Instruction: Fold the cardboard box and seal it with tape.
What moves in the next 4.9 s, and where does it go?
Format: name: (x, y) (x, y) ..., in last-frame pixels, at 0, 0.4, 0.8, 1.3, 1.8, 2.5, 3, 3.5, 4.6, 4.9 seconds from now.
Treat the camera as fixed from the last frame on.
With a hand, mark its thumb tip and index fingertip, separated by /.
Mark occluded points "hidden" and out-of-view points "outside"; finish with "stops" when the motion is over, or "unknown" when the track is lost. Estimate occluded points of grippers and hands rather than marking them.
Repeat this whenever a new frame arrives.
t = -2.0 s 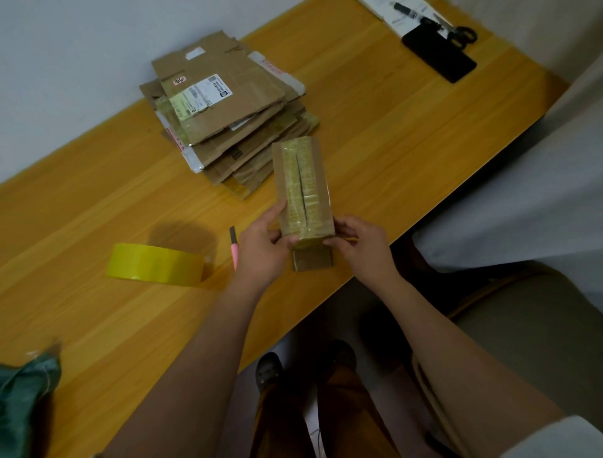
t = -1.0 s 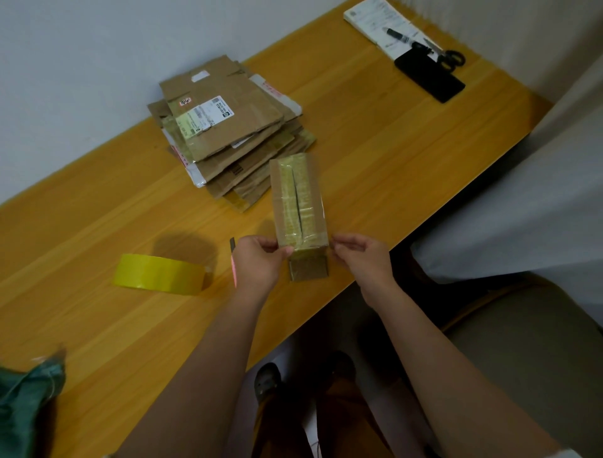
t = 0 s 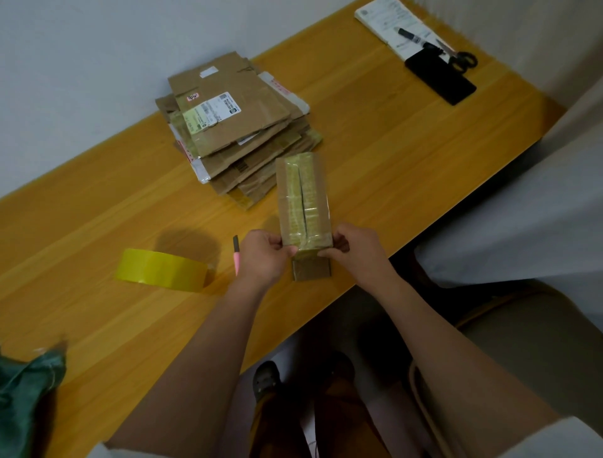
small taped cardboard box: (303, 210) (304, 212) (301, 212) (305, 220) (328, 212) (329, 200) stops
yellow packing tape roll: (162, 270) (162, 270) (162, 270) (162, 270) (162, 270) (162, 270) (178, 269) (172, 268) (160, 267) (188, 268)
left hand: (294, 246)/(292, 241) (294, 244)/(263, 232) (290, 245)/(283, 244) (288, 247)/(282, 254) (285, 175)/(280, 174) (314, 222)/(310, 230) (153, 240)/(153, 239) (142, 267)/(140, 249) (104, 265)/(111, 257) (145, 265)/(150, 251)
right hand: (318, 252)/(328, 246) (337, 248)/(335, 225) (320, 234)/(323, 229) (327, 236)/(332, 228) (348, 212)/(372, 222) (346, 218)/(358, 202) (260, 240)/(250, 233) (211, 276)/(209, 255) (194, 262)/(193, 251) (210, 270)/(219, 266)

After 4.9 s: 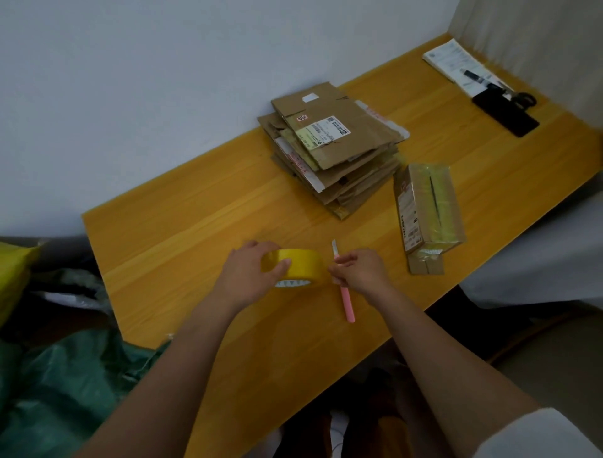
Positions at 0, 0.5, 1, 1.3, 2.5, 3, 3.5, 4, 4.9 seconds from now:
yellow packing tape roll: (293, 267) (330, 260) (346, 243) (351, 247) (354, 243) (350, 242) (354, 240) stops
left hand: (287, 258)/(281, 247) (352, 264)/(342, 248) (430, 243)/(425, 221) (424, 256)/(418, 229) (425, 250)/(429, 217) (425, 248)/(427, 217) (426, 251)/(447, 226) (425, 251)/(446, 229) (434, 248)/(441, 230)
right hand: (328, 268)/(334, 264) (378, 263)/(377, 271) (470, 241)/(470, 246) (462, 243)/(465, 248) (471, 239)/(474, 243) (468, 238)/(471, 240) (461, 235)/(469, 231) (462, 232)/(466, 226) (442, 247)/(450, 225)

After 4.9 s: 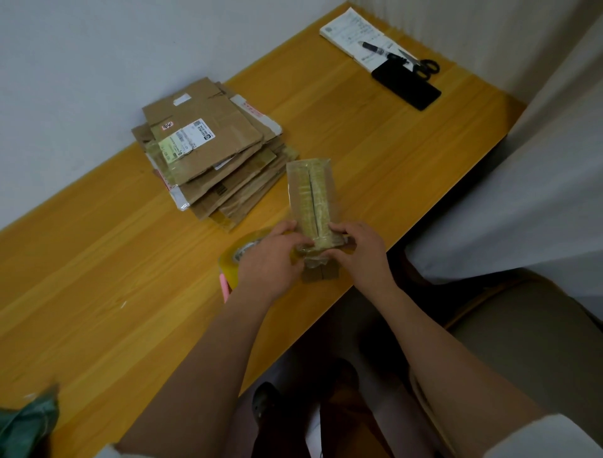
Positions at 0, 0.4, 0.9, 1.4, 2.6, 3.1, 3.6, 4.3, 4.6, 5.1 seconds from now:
yellow packing tape roll: (242, 254) (244, 256) (243, 255) (241, 255) (240, 249) (270, 267) (234, 246) (230, 263) (226, 263) (239, 260)
pink utility knife: (225, 287) (225, 287) (225, 287) (225, 287) (225, 287) (225, 287) (225, 287) (225, 287) (224, 313) (269, 322)
left hand: (305, 256)/(313, 235) (310, 247)/(310, 233) (308, 249)/(309, 234) (306, 248)/(308, 235) (297, 271)/(293, 214) (284, 259)/(264, 264) (267, 251)/(239, 254) (224, 287)/(231, 268) (212, 288)/(224, 270) (227, 277)/(242, 256)
right hand: (321, 252)/(329, 226) (334, 248)/(330, 223) (366, 243)/(363, 239) (348, 234)/(348, 232) (335, 242)/(330, 225) (321, 258)/(315, 239) (308, 249)/(315, 231) (246, 315)/(247, 311) (240, 317)/(244, 309) (306, 335)/(307, 323)

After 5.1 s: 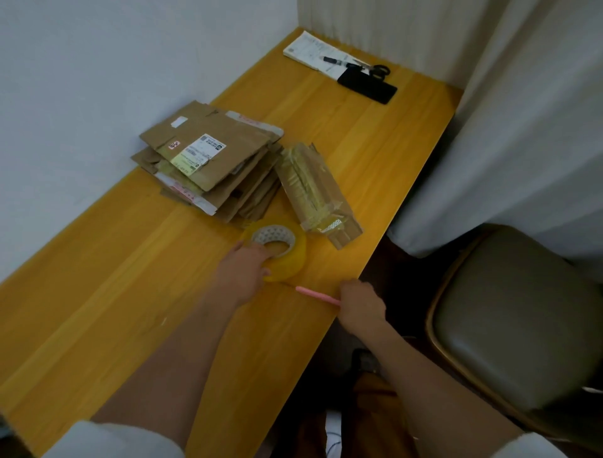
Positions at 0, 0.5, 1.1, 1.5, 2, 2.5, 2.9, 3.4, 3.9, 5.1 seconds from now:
small taped cardboard box: (316, 193) (316, 193) (331, 185) (333, 180) (333, 172) (343, 156) (343, 156) (343, 156) (343, 156) (371, 184)
yellow packing tape roll: (274, 247) (291, 224) (292, 235) (289, 229) (280, 227) (293, 224) (292, 221) (292, 221) (294, 231) (292, 245)
pink utility knife: (316, 295) (366, 218) (354, 171) (345, 168) (344, 169) (338, 211) (334, 212) (326, 212) (336, 209) (355, 220)
left hand: (268, 264)/(275, 245) (271, 241)/(284, 220) (282, 264)/(288, 246) (323, 245)/(309, 243) (307, 233)/(293, 230) (300, 215)/(285, 216) (299, 210)/(283, 207) (297, 212)/(285, 222) (304, 222)/(289, 223) (317, 226)/(339, 195)
right hand: (346, 302)/(343, 293) (369, 251)/(370, 240) (348, 202)/(346, 196) (335, 200)/(348, 193) (342, 191)/(347, 195) (342, 236)/(330, 199) (336, 234)/(326, 202) (323, 230)/(322, 226) (337, 220)/(335, 220) (347, 239)/(342, 223)

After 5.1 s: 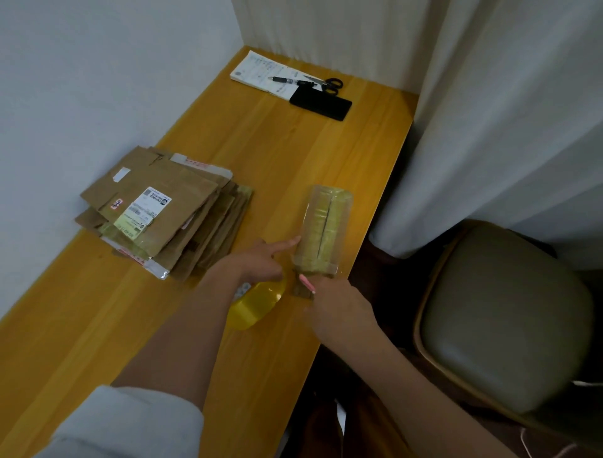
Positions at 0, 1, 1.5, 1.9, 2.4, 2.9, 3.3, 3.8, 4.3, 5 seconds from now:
small taped cardboard box: (322, 236) (323, 231) (314, 229) (287, 224) (294, 219) stops
yellow packing tape roll: (254, 299) (241, 294) (244, 300) (245, 303) (234, 314) (220, 327) (189, 378) (217, 373) (148, 373) (128, 383)
pink utility knife: (307, 283) (318, 268) (321, 247) (315, 227) (289, 267) (252, 287) (222, 303) (242, 295) (233, 293) (258, 291)
left hand: (278, 276)/(299, 236) (272, 275)/(257, 264) (271, 275)/(242, 277) (267, 294)/(249, 285) (252, 312)/(239, 299) (231, 326)/(216, 310) (195, 327)/(185, 345) (228, 383)/(193, 343) (173, 370)/(149, 354) (189, 353)/(173, 335)
right hand: (306, 296)/(300, 275) (338, 280)/(335, 272) (309, 247)/(334, 237) (313, 236)/(318, 210) (289, 273)/(284, 263) (239, 303)/(240, 304) (216, 319)/(211, 332) (221, 319)/(235, 317) (218, 316)/(233, 315) (272, 308)/(272, 283)

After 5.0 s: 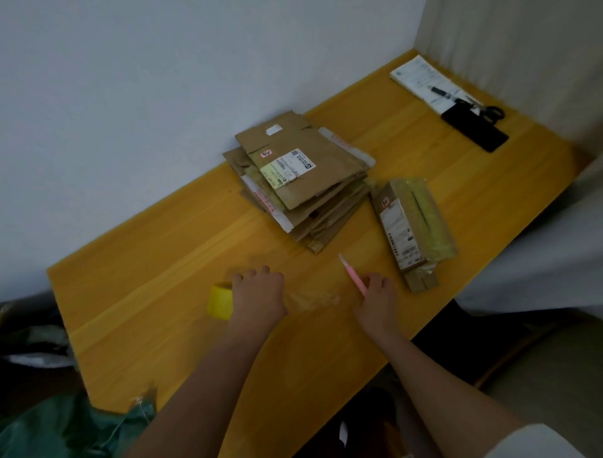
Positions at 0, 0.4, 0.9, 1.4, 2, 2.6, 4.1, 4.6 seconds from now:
small taped cardboard box: (415, 229) (415, 226) (409, 223) (404, 228) (404, 229) (402, 227) (404, 225) (407, 223)
yellow packing tape roll: (231, 302) (245, 291) stops
pink utility knife: (355, 279) (382, 282) stops
left hand: (287, 302)/(277, 281) (346, 274)/(340, 261) (443, 251)/(417, 249) (408, 258)/(407, 261) (408, 254)/(418, 254) (412, 270)/(411, 257) (418, 246)/(422, 253) (426, 253)/(420, 250)
right hand: (361, 300)/(368, 277) (430, 282)/(425, 263) (446, 246)/(446, 233) (439, 248)/(440, 235) (439, 248)/(438, 236) (438, 259)/(433, 239) (448, 238)/(446, 242) (431, 244)/(439, 258)

